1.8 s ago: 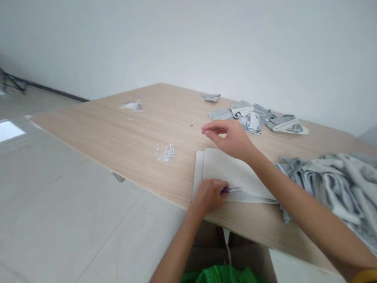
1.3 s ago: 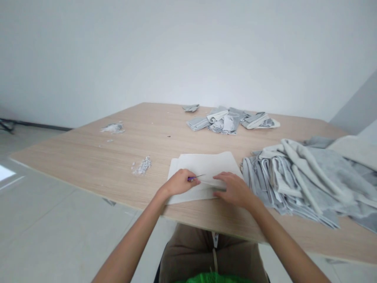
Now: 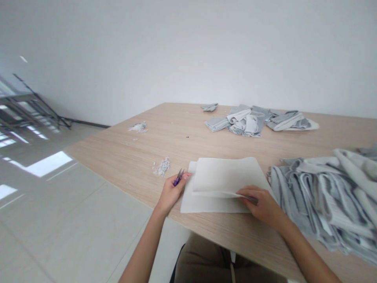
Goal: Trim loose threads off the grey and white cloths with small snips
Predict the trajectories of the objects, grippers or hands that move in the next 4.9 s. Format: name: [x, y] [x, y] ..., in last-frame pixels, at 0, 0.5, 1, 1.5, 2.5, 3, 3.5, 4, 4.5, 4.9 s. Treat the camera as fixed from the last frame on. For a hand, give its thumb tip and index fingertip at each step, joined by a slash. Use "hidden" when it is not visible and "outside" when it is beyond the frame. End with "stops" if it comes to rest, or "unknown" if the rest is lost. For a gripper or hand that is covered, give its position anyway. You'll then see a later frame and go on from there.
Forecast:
purple-handled thread snips: [178, 178] [182, 174] [193, 149] [197, 154] [197, 158] [192, 155] [187, 152] [183, 150] stops
folded white cloth: [225, 182] [220, 184] [222, 190] [222, 188] [223, 188] [221, 191] [222, 191] [222, 190] [223, 190] [221, 186]
left hand: [189, 177]/[191, 176] [189, 172]/[192, 169] [195, 148]/[199, 149] [199, 154]/[202, 153] [196, 159]/[198, 158] [198, 157]/[199, 151] unknown
right hand: [242, 200]/[235, 197] [228, 171]/[225, 169] [202, 162]/[200, 159] [202, 160]/[201, 162] [157, 144]/[156, 146] [164, 158]/[157, 163] [156, 155]/[153, 158] [198, 157]/[200, 154] [193, 170]/[195, 164] [194, 162]/[194, 162]

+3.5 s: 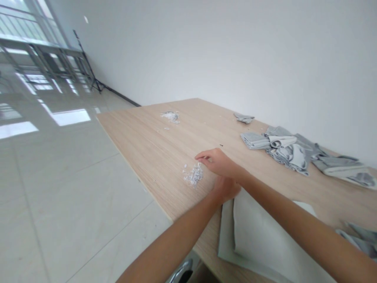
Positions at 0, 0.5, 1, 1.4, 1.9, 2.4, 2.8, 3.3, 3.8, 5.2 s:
purple-handled thread snips: [228, 167] [223, 162] [224, 160] [224, 160] [232, 164] [235, 178] [235, 178] [233, 179] [237, 179] hidden
folded white cloth: [269, 236] [266, 234] [266, 234] [272, 232] [276, 233] [278, 233] stops
right hand: [201, 161]/[196, 162] [241, 177]/[240, 173] [229, 190]/[231, 182] [237, 183]/[235, 182] [240, 181]/[237, 183] [242, 179]/[236, 182] [242, 180]/[237, 182] [245, 180]/[239, 183] [246, 180]/[243, 184] [246, 180]/[239, 182]

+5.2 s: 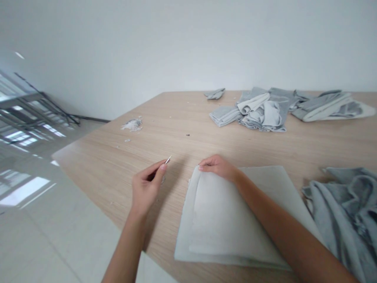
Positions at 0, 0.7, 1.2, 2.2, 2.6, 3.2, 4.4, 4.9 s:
purple-handled thread snips: hidden [179, 174] [188, 173] [194, 171] [193, 171] [194, 172] [158, 163] [179, 179]

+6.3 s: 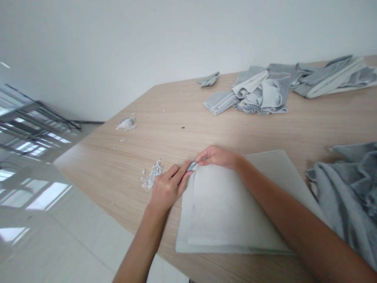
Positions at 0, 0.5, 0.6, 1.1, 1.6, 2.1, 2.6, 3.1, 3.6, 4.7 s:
purple-handled thread snips: [190, 168] [191, 167] [191, 167] [164, 165] [157, 180] [161, 212] [157, 217] [157, 219] [162, 213] [195, 161]
folded white cloth: [239, 200] [240, 200] [240, 200] [238, 201] [239, 203] [237, 210] [237, 210] [237, 210] [234, 208] [238, 202]
left hand: [188, 175]/[190, 162] [188, 175]/[190, 162] [188, 175]/[190, 162] [168, 167]/[169, 159] [162, 183]/[159, 171] [169, 213]/[166, 199] [163, 216]/[160, 203] [161, 217]/[159, 204] [167, 213]/[167, 200] [199, 164]/[204, 152]
right hand: [198, 167]/[194, 167] [197, 167]/[194, 167] [197, 167]/[194, 167] [196, 167]/[193, 166] [193, 164]/[194, 165] [196, 145]/[198, 147] [139, 165]/[137, 167] [164, 142]/[159, 137] [202, 164]/[203, 160] [208, 161]/[206, 165]

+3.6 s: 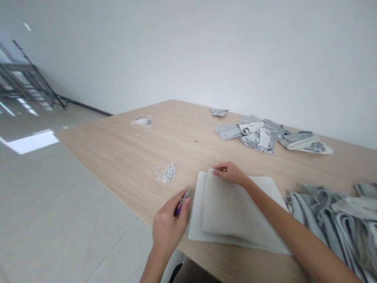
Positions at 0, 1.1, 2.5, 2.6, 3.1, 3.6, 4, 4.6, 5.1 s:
purple-handled thread snips: [182, 201] [214, 168] [215, 169] stops
folded white cloth: [239, 209] [245, 202] [245, 199] stops
left hand: [188, 202]/[187, 193] [216, 170]/[221, 163] [215, 174]/[220, 166] [214, 174]/[220, 165] [214, 175]/[220, 166] [216, 173]/[222, 167] [216, 175]/[222, 165] stops
right hand: [214, 173]/[213, 171] [222, 170]/[217, 174] [224, 170]/[221, 175] [225, 170]/[222, 175] [227, 170]/[227, 176] [227, 172]/[226, 176] [227, 171]/[224, 175] stops

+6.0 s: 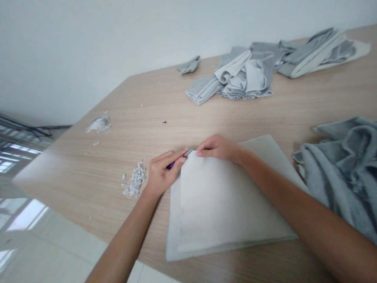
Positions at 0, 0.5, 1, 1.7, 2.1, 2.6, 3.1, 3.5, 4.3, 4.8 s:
purple-handled thread snips: [181, 157] [182, 159] [184, 159] [184, 159] [181, 159] [186, 160] [185, 158] [189, 160] stops
left hand: [186, 160]/[188, 151] [186, 164]/[188, 152] [187, 165]/[190, 153] [187, 163]/[190, 153] [185, 163]/[188, 151] [189, 166]/[192, 153] [187, 163]/[190, 153] [190, 167]/[193, 154] stops
right hand: [196, 155]/[197, 159] [197, 155]/[197, 159] [197, 156]/[196, 159] [197, 155]/[196, 159] [197, 155]/[195, 158] [198, 156]/[195, 158] [199, 154]/[196, 157] [202, 160]/[195, 157] [203, 159]/[199, 159] [203, 157]/[198, 159]

